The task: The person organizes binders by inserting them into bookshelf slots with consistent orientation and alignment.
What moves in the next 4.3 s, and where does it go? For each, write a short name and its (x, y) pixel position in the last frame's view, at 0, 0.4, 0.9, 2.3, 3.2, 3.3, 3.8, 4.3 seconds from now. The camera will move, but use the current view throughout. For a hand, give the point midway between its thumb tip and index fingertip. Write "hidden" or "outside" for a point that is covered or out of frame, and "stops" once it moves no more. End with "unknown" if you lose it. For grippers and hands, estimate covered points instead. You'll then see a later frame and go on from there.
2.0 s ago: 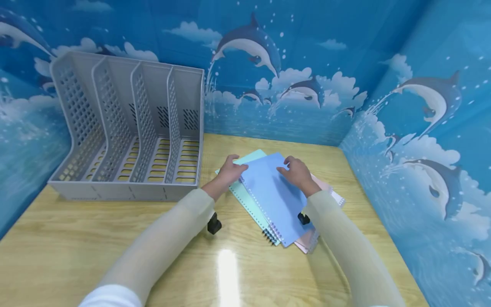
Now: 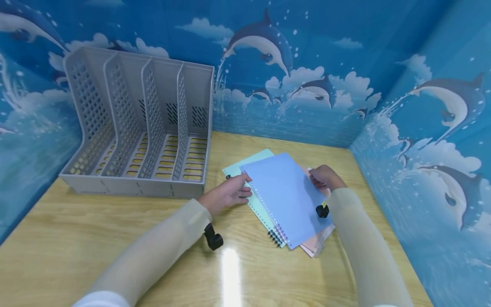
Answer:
blue spiral notebook: (287, 199) (287, 199) (288, 199) (288, 197) (287, 193) (287, 193) (282, 184) (273, 178)
left hand: (249, 180) (250, 182) (252, 186) (255, 185) (252, 181) (253, 182) (250, 176) (242, 167)

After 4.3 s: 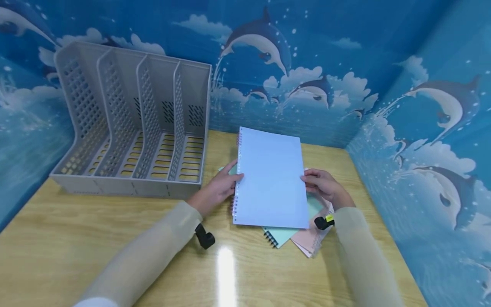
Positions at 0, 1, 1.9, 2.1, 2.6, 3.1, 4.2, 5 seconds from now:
blue spiral notebook: (270, 178) (260, 169) (252, 170) (251, 170) (251, 172) (251, 172) (251, 172) (225, 146)
left hand: (240, 167) (224, 158) (223, 155) (222, 154) (223, 155) (223, 156) (226, 163) (201, 148)
right hand: (302, 177) (298, 171) (291, 167) (290, 168) (291, 156) (283, 159) (283, 160) (275, 169)

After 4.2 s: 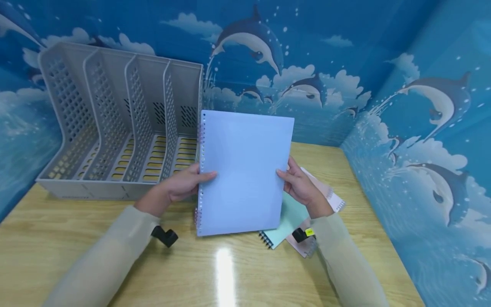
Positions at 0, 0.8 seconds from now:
blue spiral notebook: (244, 172) (217, 147)
left hand: (218, 164) (192, 150)
right hand: (277, 160) (269, 169)

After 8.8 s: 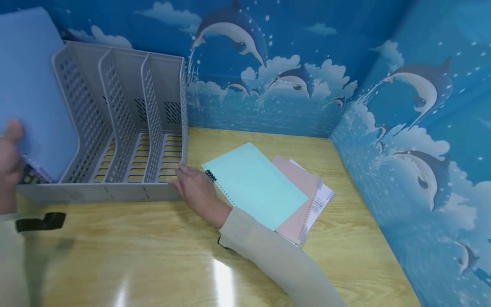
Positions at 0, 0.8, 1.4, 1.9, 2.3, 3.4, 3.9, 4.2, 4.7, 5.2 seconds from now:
left hand: outside (17, 120) (37, 124) (42, 124) (41, 125) (49, 128) (38, 121) (35, 121) (37, 121) (49, 128)

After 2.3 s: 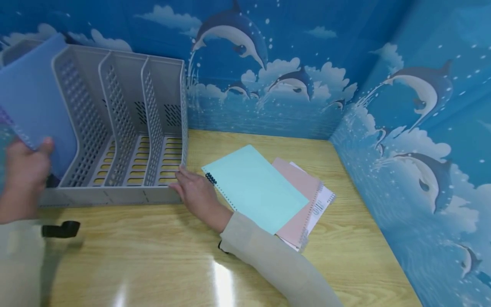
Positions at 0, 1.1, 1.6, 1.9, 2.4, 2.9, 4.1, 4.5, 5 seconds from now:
left hand: (41, 128) (48, 131) (38, 124) (34, 124) (36, 124) (49, 131) outside unknown
right hand: (170, 181) (171, 182) (171, 181) (171, 180) (171, 182) (171, 180) (176, 184) (182, 184) (193, 176)

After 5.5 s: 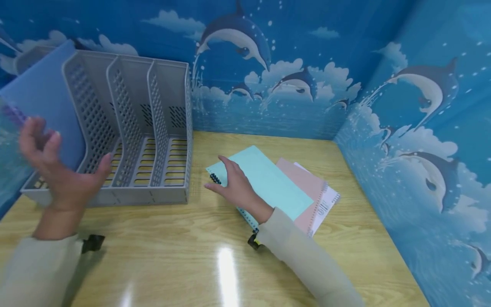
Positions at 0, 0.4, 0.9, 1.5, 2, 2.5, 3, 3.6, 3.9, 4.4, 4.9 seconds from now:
right hand: (211, 169) (220, 166) (231, 167) (243, 166) (255, 166) (263, 168) (275, 167) (282, 167) stops

